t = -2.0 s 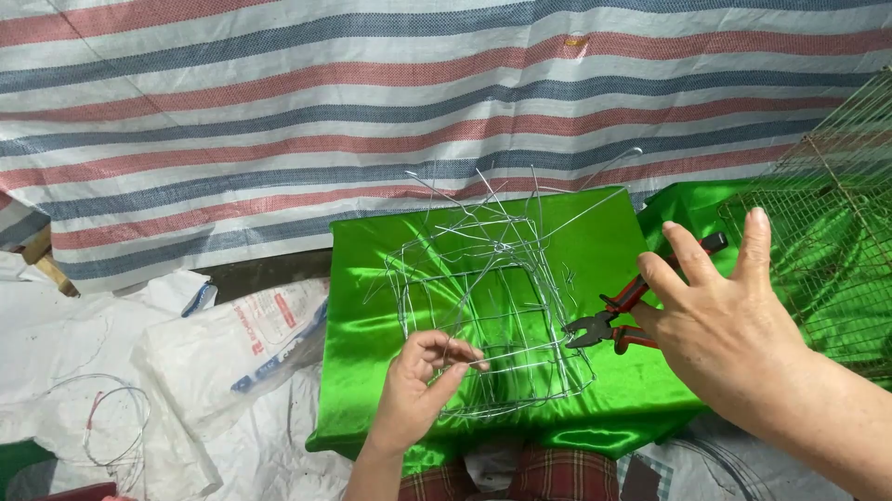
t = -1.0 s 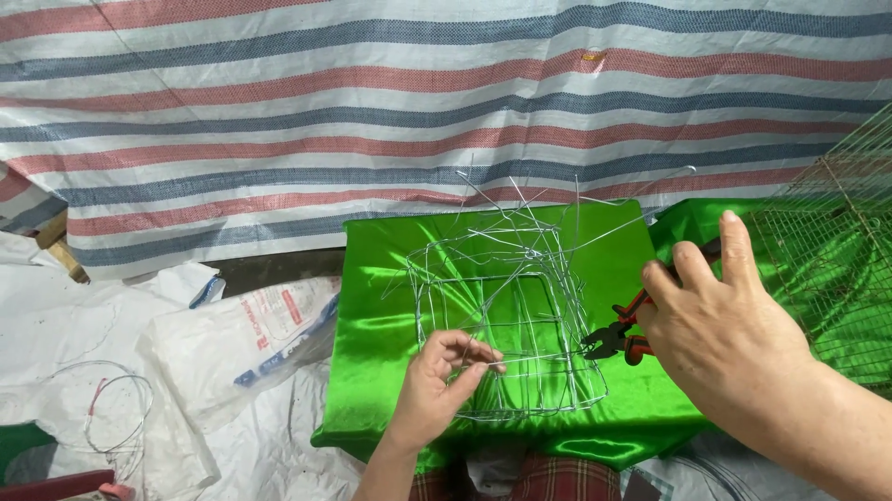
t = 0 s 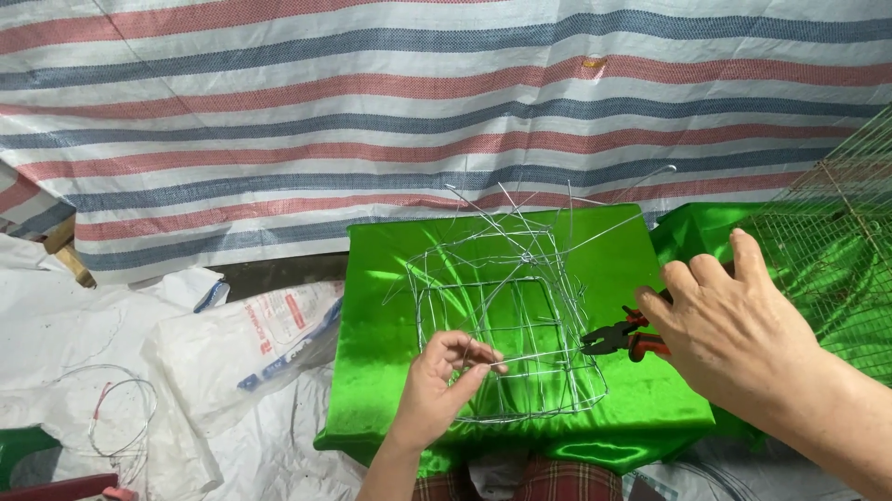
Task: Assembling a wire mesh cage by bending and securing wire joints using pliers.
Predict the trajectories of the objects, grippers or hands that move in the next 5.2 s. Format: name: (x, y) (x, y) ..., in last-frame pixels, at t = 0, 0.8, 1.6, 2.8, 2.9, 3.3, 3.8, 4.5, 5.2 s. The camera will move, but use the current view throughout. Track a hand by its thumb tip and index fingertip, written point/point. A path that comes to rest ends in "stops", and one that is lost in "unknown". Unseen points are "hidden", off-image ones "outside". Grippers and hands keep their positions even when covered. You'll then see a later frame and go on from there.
red and black pliers: (627, 334) (626, 334) (667, 342) (691, 345) (702, 352) (680, 396) (606, 421) (588, 399) (577, 407)
right hand: (661, 325)/(668, 307) (664, 314)/(667, 313) (674, 371)/(669, 338) (701, 370)/(650, 342) (714, 374)/(659, 346) (700, 404)/(646, 413) (625, 423)/(583, 438) (601, 403)/(556, 413) (586, 410)/(539, 404)

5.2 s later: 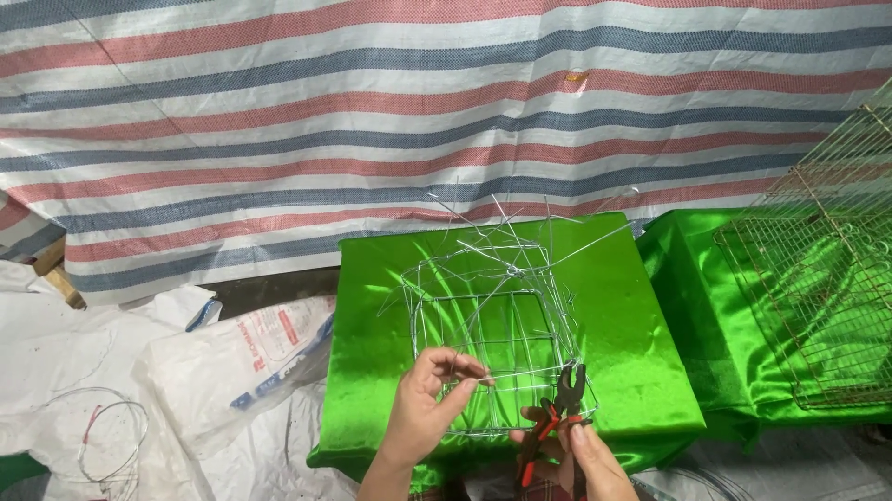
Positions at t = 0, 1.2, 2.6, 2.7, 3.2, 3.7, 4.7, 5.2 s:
red and black pliers: (564, 415) (566, 404) (561, 399) (561, 398) (564, 392) stops
left hand: (471, 382)/(470, 369) (471, 378)/(475, 377) (468, 360)/(474, 367) stops
right hand: (573, 418)/(527, 413) (577, 415)/(539, 408) (567, 410)/(535, 400) (569, 411)/(534, 403) (581, 401)/(540, 394) (582, 400)/(542, 402) (580, 396)/(545, 414) (578, 395)/(540, 416)

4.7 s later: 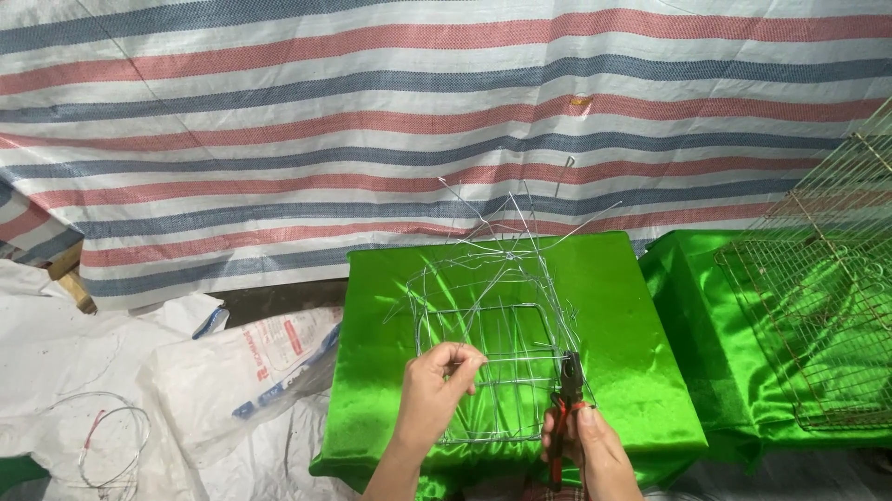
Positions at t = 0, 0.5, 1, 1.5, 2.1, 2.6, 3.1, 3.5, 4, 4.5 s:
red and black pliers: (570, 401) (568, 399) (568, 399) (566, 406) (565, 421) (644, 386) (612, 379) (610, 378) stops
right hand: (581, 408)/(547, 426) (579, 407)/(541, 428) (585, 407)/(540, 402) (586, 414)/(541, 405) (576, 434)/(540, 435) (635, 389)/(643, 415) (603, 384)/(619, 393) (606, 387)/(623, 385) (524, 380)/(524, 352) (525, 343)/(535, 319)

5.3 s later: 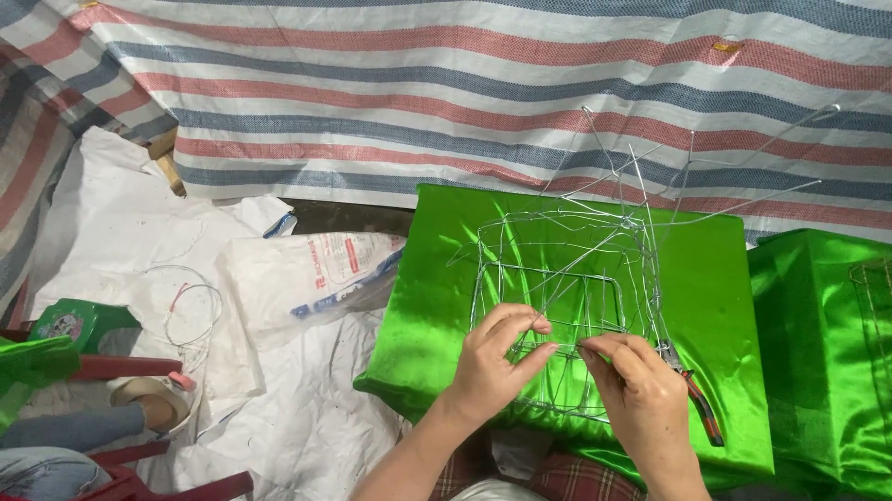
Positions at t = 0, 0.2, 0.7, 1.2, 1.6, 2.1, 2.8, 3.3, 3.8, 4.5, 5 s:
left hand: (554, 347)/(546, 327) (554, 347)/(547, 321) (547, 342)/(534, 332) (517, 337)/(541, 319) (526, 333)/(544, 324) (534, 336)/(547, 321) (537, 330)/(545, 317) (549, 363)/(528, 330) (555, 387)/(532, 351) (548, 373)/(537, 346) (557, 357)/(531, 347)

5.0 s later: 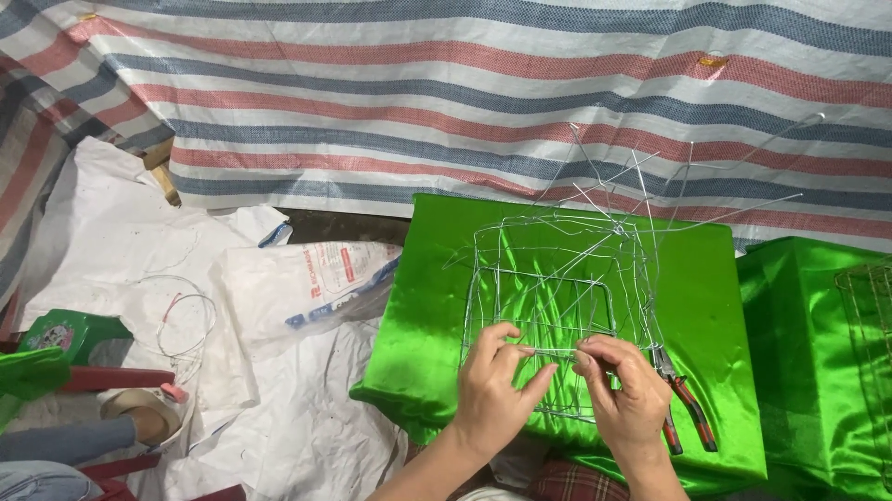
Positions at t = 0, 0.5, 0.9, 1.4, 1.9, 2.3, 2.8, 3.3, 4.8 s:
left hand: (553, 365)/(527, 355) (568, 374)/(532, 352) (563, 370)/(529, 346) (565, 374)/(531, 342) (562, 370)/(531, 341) (559, 369)/(529, 334) (560, 370)/(530, 330) stops
right hand: (577, 357)/(587, 347) (586, 355)/(594, 345) (583, 356)/(596, 339) (588, 354)/(605, 341) (597, 351)/(608, 354) (587, 355)/(594, 346) (595, 361)/(597, 347) (589, 347)/(601, 341) (584, 341)/(594, 335)

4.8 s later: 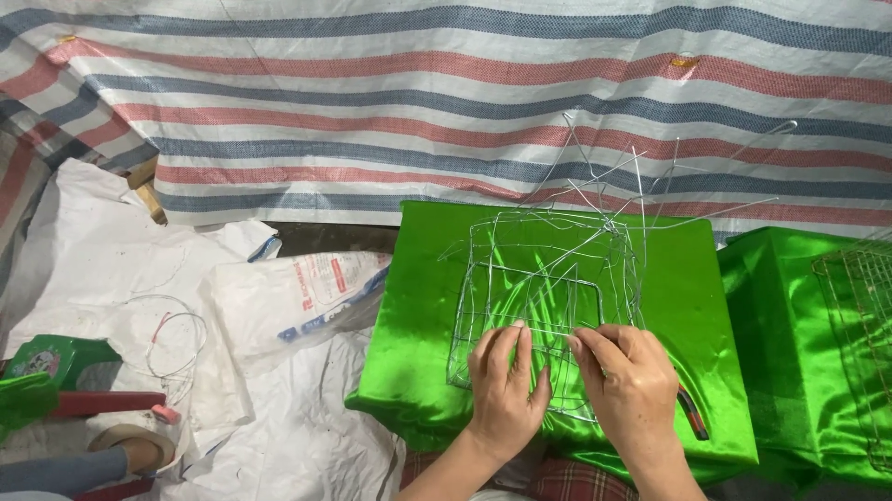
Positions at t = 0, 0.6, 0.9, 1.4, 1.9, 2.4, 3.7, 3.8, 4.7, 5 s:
red and black pliers: (676, 391) (676, 391) (676, 391) (676, 391) (676, 391) (676, 391) (676, 391) (676, 391) (662, 374) (661, 375)
unfinished silver wire cage: (544, 313) (544, 313) (543, 314) (554, 311) (557, 309) (565, 307) (552, 306) (558, 305) (555, 308) (553, 312)
left hand: (548, 364)/(523, 331) (552, 368)/(535, 342) (556, 373)/(533, 343) (551, 347)/(556, 342) (551, 351)/(553, 340) (553, 363)/(557, 349) (545, 369)/(551, 356) (547, 368)/(553, 355) (530, 335)/(533, 332) (529, 337)/(536, 330)
right hand: (572, 338)/(580, 332) (577, 343)/(592, 335) (579, 347)/(594, 337) (583, 357)/(588, 352) (605, 410)/(620, 399) (654, 396)/(661, 381) (632, 391)/(633, 372) (661, 393)/(657, 370) (651, 405)/(684, 394) (657, 404)/(676, 391)

